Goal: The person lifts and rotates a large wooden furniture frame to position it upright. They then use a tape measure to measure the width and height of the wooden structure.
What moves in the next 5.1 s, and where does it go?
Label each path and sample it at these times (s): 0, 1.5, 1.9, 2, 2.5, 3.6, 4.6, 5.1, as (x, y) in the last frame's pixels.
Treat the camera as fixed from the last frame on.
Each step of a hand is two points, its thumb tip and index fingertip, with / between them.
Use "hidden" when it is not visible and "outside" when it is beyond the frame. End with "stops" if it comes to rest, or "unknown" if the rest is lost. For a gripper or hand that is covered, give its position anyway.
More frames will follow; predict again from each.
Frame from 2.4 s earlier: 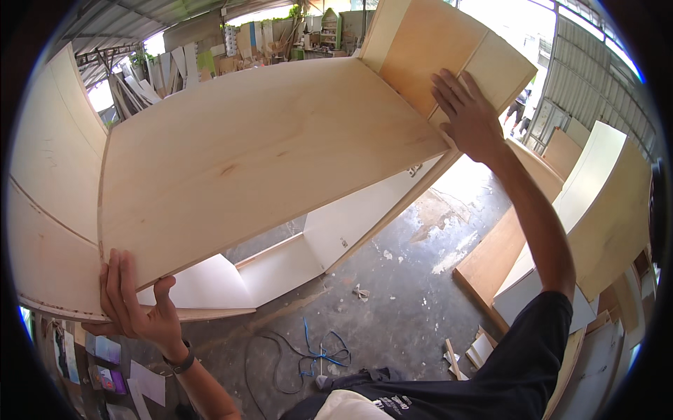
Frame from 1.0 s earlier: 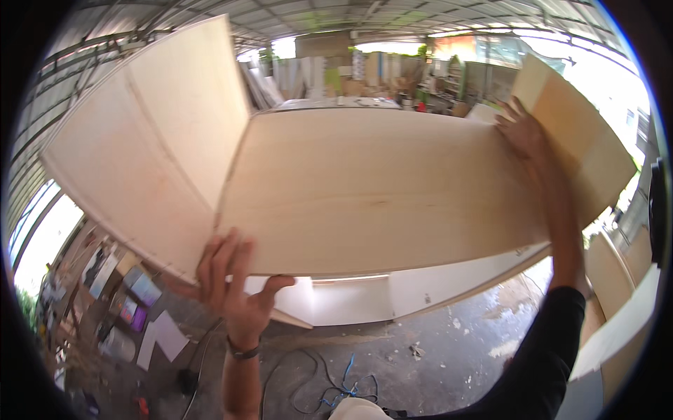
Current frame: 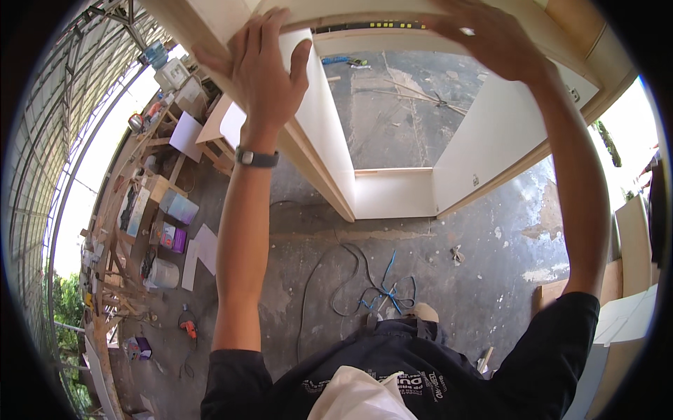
large wooden cabinet frame: (389, 94) (412, 84) (407, 86) (408, 85) (399, 78) (411, 77) (425, 75) (425, 75)
left hand: (312, 40)/(288, 12) outside outside outside (299, 26)/(264, 29) (317, 110)/(292, 107) (388, 247)/(384, 254) (410, 241)/(407, 247)

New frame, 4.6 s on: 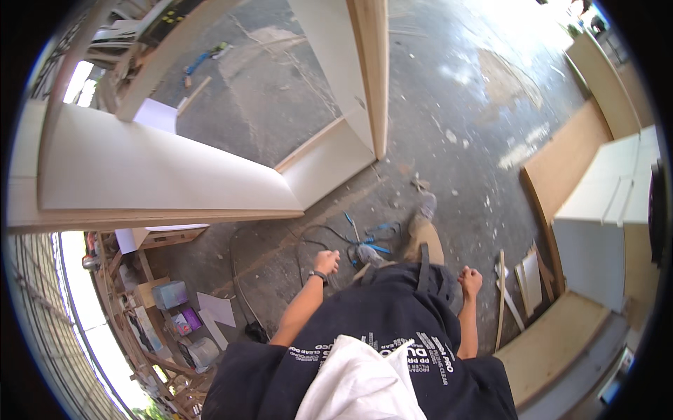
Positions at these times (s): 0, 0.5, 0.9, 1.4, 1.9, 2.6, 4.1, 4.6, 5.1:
left hand: (336, 251)/(336, 260) (353, 230)/(354, 237) (400, 183)/(395, 186) (421, 127)/(415, 129) (418, 42)/(414, 45) outside/(365, 3) outside outside outside
right hand: (467, 267)/(462, 273) (484, 192)/(485, 195) (585, 203)/(572, 200) (552, 23)/(548, 19) outside outside outside outside outside

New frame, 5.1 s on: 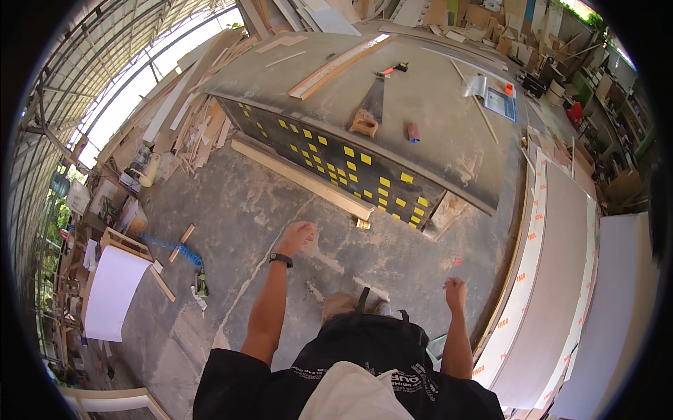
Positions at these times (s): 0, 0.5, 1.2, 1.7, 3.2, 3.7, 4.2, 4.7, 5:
black tape measure with yellow blade: (402, 67) (402, 67) (402, 67) (383, 81) outside outside (108, 416) hidden (76, 382)
left hand: (311, 226)/(313, 227) (359, 94)/(358, 98) (402, 76)/(402, 69) (382, 89)/(384, 85) outside outside unknown
right hand: (449, 281)/(448, 282) (441, 142)/(447, 139) (439, 127)/(450, 128) (441, 129)/(453, 129) (216, 419)/outside outside (121, 415)/(119, 414) (100, 388)/(101, 385) (79, 380)/(80, 380)

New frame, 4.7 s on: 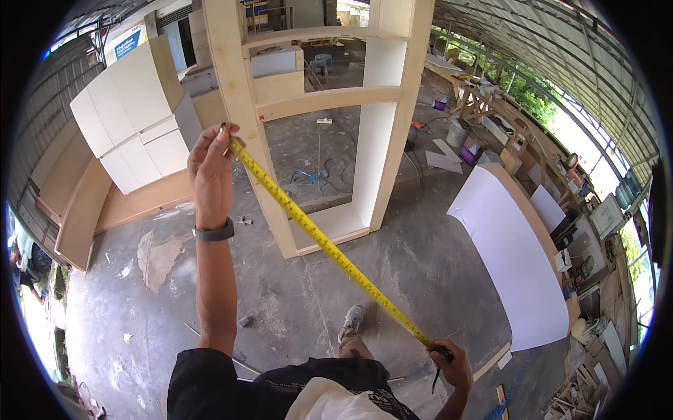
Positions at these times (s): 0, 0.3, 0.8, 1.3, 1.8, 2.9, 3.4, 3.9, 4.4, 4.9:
black tape measure with yellow blade: (442, 353) (478, 230) (480, 86) (473, 59) (469, 54) (462, 56) stops
left hand: (221, 135)/(230, 127) (296, 46)/(289, 40) (300, 41)/(293, 36) (303, 49)/(286, 42) (298, 53)/(282, 45) (288, 56)/(276, 45) (283, 58)/(271, 47) stops
right hand: (432, 352)/(436, 343) (472, 230)/(468, 225) (475, 81)/(477, 79) (469, 59)/(472, 54) (466, 59)/(466, 50) (461, 61)/(461, 46) stops

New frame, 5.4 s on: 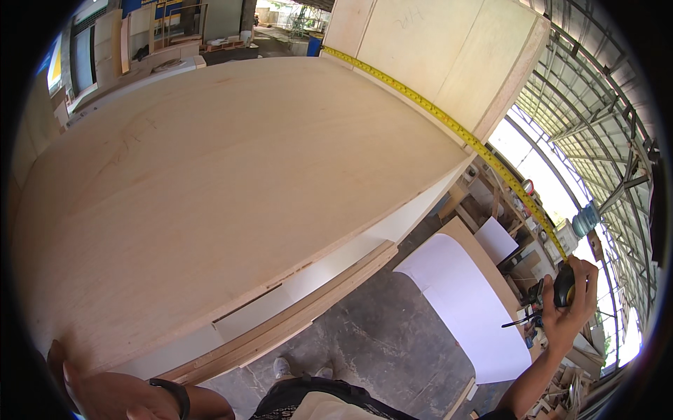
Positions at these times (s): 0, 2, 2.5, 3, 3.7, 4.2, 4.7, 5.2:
black tape measure with yellow blade: (565, 285) (577, 208) (580, 256) (587, 227) (566, 212) (565, 212) (566, 215) (569, 235)
left hand: (120, 410)/(54, 349) (549, 181)/(550, 174) outside (435, 91)/(423, 81) (436, 99)/(424, 103) (438, 99)/(426, 106) (439, 99)/(424, 107) (419, 78)/(387, 79)
right hand: (555, 279)/(574, 256) (559, 189)/(578, 176) (556, 222)/(566, 215) (579, 207)/(587, 202) (561, 198)/(571, 193) (558, 197)/(568, 193) (559, 199)/(569, 195) (553, 214)/(557, 206)

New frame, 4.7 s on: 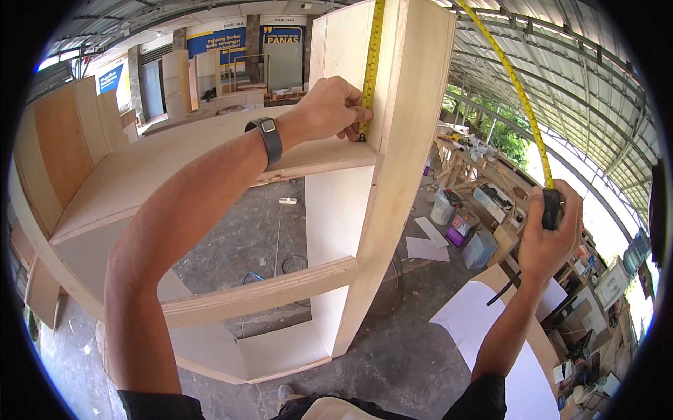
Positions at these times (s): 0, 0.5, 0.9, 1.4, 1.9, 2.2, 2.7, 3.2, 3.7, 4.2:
black tape measure with yellow blade: (551, 209) (551, 232) (457, 280) (442, 271) (414, 283) (401, 264) (424, 229) (421, 228) (420, 227) (453, 216)
left hand: (368, 114)/(357, 124) (306, 99)/(290, 106) (64, 159)/(66, 159) unknown
right hand: (541, 192)/(554, 184) (545, 218)/(554, 209) (469, 260)/(476, 249) (477, 216)/(485, 208) (432, 266)/(430, 263) (404, 250)/(403, 247) (413, 216)/(420, 216) (416, 214)/(425, 214) (420, 217)/(434, 214) (450, 208)/(463, 200)

